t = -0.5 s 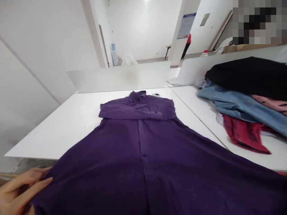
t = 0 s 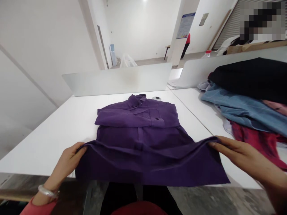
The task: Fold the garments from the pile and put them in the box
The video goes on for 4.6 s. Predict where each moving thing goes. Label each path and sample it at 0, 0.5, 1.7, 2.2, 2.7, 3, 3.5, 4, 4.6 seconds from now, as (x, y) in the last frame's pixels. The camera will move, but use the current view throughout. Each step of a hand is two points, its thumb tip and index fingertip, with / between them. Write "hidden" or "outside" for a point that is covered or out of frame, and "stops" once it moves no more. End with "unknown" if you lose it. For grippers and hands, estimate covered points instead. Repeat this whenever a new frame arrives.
purple button-up shirt: (143, 140) (142, 129) (140, 125) (140, 127) (140, 126) (142, 130) stops
left hand: (88, 146)/(89, 147) (120, 112)/(117, 115) (135, 100)/(139, 98) (137, 101)/(140, 102) (137, 101)/(140, 100) (135, 98)/(136, 99) (136, 100)/(135, 103) stops
right hand: (208, 145)/(209, 150) (170, 107)/(171, 110) (143, 98)/(140, 97) (143, 97)/(144, 94) (146, 95)/(146, 93) (160, 94)/(158, 93) (143, 102)/(140, 102) (138, 102)/(139, 103) (136, 103)/(139, 102)

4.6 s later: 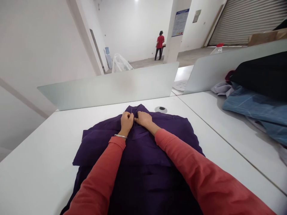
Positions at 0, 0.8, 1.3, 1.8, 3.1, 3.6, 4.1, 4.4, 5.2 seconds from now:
purple button-up shirt: (141, 160) (143, 160) (143, 160) (148, 166) (149, 199) (156, 196) outside outside (145, 151)
left hand: (132, 114)/(131, 118) (131, 120)/(136, 113) (131, 119)/(135, 113) (136, 119)/(138, 121) outside/(77, 188) outside/(76, 203) outside outside (97, 123)/(97, 122)
right hand: (134, 118)/(138, 116) (139, 119)/(135, 118) (136, 120)/(134, 119) (158, 117)/(151, 117) (221, 198)/(224, 184) unknown

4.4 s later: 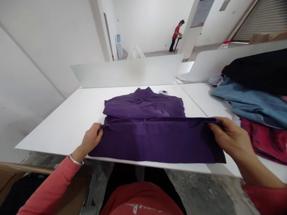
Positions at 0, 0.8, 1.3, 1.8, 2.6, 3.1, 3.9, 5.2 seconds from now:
purple button-up shirt: (150, 128) (148, 112) (146, 114) (145, 116) (145, 115) (145, 114) (145, 118) (143, 116)
left hand: (101, 129)/(101, 130) (116, 95)/(116, 94) (124, 97)/(125, 95) (140, 99)/(141, 96) (141, 103)/(141, 105) (143, 107)/(142, 108) (149, 110)/(147, 112) (149, 109)/(146, 112)
right hand: (209, 125)/(206, 121) (179, 92)/(179, 91) (171, 96)/(171, 92) (153, 94)/(151, 92) (154, 99)/(154, 98) (154, 94)/(153, 91) (158, 98)/(152, 92) (146, 92)/(145, 90)

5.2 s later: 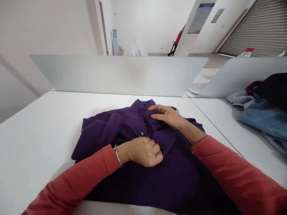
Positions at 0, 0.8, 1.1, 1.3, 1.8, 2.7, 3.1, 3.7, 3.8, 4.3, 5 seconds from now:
purple button-up shirt: (148, 170) (148, 160) (153, 159) (149, 158) (150, 156) (149, 154) (152, 155) (148, 153) (151, 160) (156, 203) (154, 204)
left hand: (158, 153)/(152, 155) (149, 139)/(150, 134) (144, 128)/(142, 118) (129, 123)/(124, 116) (101, 111)/(98, 112) (99, 118)/(94, 114) (102, 134)/(100, 128) (105, 167)/(103, 151) (99, 168)/(100, 151) (74, 146)/(85, 138) outside
right hand: (152, 116)/(149, 111) (149, 111)/(145, 108) (185, 113)/(177, 112) (187, 125)/(176, 122) (190, 116)/(188, 121) (187, 121)/(192, 117) unknown

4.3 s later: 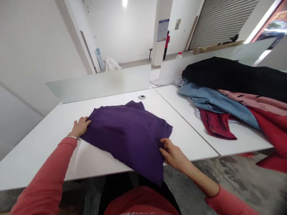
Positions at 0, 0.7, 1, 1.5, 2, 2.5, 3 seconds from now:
purple button-up shirt: (130, 134) (128, 134) (128, 133) (99, 126) (104, 128) (106, 127) (107, 126)
left hand: (88, 125)/(92, 121) (145, 170)/(149, 158) (147, 165)/(150, 159) (113, 126)/(122, 125) (84, 130)/(87, 129) (83, 133)/(77, 130) (87, 133)/(85, 130)
right hand: (162, 149)/(160, 144) (160, 124)/(167, 123) (163, 122)/(164, 124) unknown

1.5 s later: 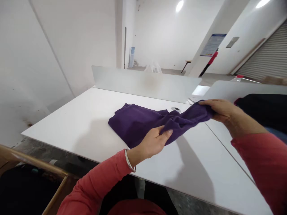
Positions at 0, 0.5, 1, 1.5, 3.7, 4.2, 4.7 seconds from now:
purple button-up shirt: (150, 122) (135, 123) (135, 124) (137, 123) outside outside outside
left hand: (172, 130)/(176, 132) (118, 118)/(120, 118) (115, 120)/(110, 116) (117, 122)/(114, 117) unknown

